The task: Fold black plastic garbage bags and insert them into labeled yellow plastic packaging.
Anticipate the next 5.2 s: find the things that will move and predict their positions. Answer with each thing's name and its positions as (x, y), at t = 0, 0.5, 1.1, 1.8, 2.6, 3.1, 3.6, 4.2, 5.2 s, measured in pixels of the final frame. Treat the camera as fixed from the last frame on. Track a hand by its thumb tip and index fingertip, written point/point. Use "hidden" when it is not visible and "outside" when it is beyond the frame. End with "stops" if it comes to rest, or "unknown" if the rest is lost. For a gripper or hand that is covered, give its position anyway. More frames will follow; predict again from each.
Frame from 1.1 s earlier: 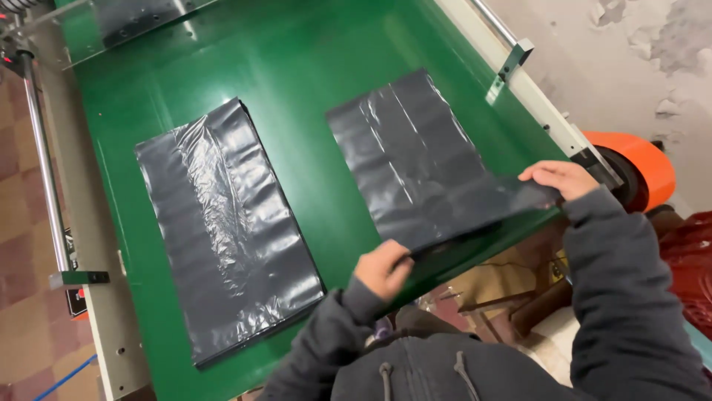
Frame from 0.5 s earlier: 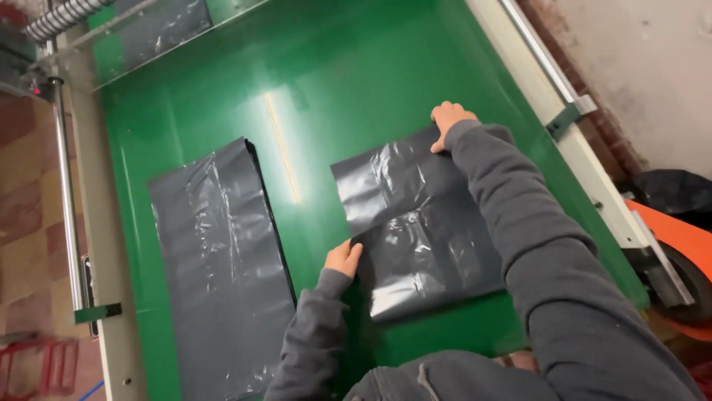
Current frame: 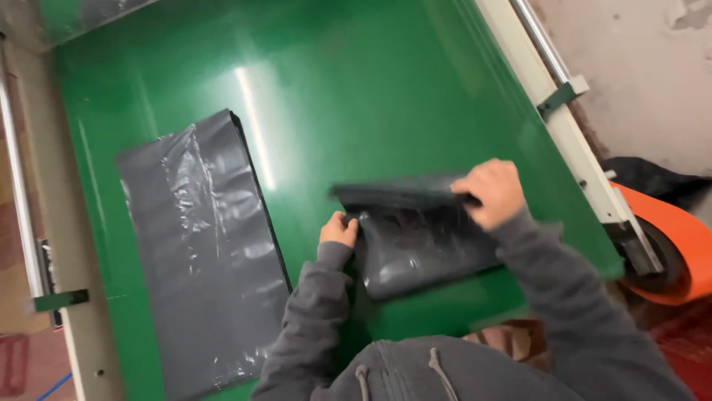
black garbage bag bundle: (421, 234) (417, 245) (434, 259) (463, 251) (472, 249) stops
black garbage bag bundle: (204, 256) (204, 256) (204, 256) (204, 256) (241, 298) (268, 237) (265, 242) (252, 302) (358, 289)
left hand: (354, 220)/(345, 217) (388, 312)/(378, 275) (428, 325)/(429, 309) (402, 265)/(385, 238) outside/(213, 394) (197, 271)/(195, 268) (197, 272)/(193, 275) (182, 323)/(172, 314) (326, 277)/(319, 265)
right hand: (464, 201)/(454, 186) (464, 276)/(459, 248) (423, 313)/(419, 286) (484, 276)/(484, 273) (354, 331)/(378, 346) (275, 176)/(274, 155) (252, 181)/(247, 169) (307, 318)/(288, 308) (394, 296)/(402, 279)

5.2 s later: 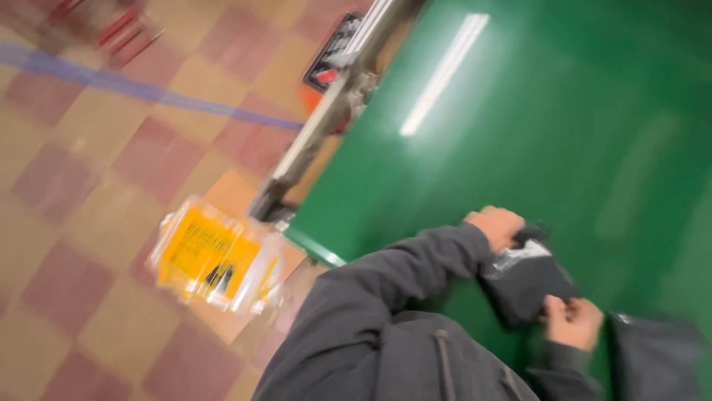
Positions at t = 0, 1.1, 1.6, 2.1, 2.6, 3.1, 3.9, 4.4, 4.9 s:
black garbage bag bundle: (530, 281) (453, 249) (450, 259) (447, 270) (443, 284) (405, 308) (395, 290) hidden hidden
yellow labeled plastic package: (211, 258) (176, 319) (270, 247) (390, 212) (371, 220) (363, 234) (361, 227) (378, 291) (307, 312)
left hand: (518, 252)/(514, 237) (219, 311)/(220, 311) (332, 231)/(334, 219) (405, 230)/(399, 226) (404, 245)/(398, 236) (410, 244)/(410, 238) (347, 267)/(338, 269) (364, 323)/(357, 318) (263, 327)/(258, 323)
right hand: (540, 309)/(568, 302) (462, 240)/(464, 233) unknown

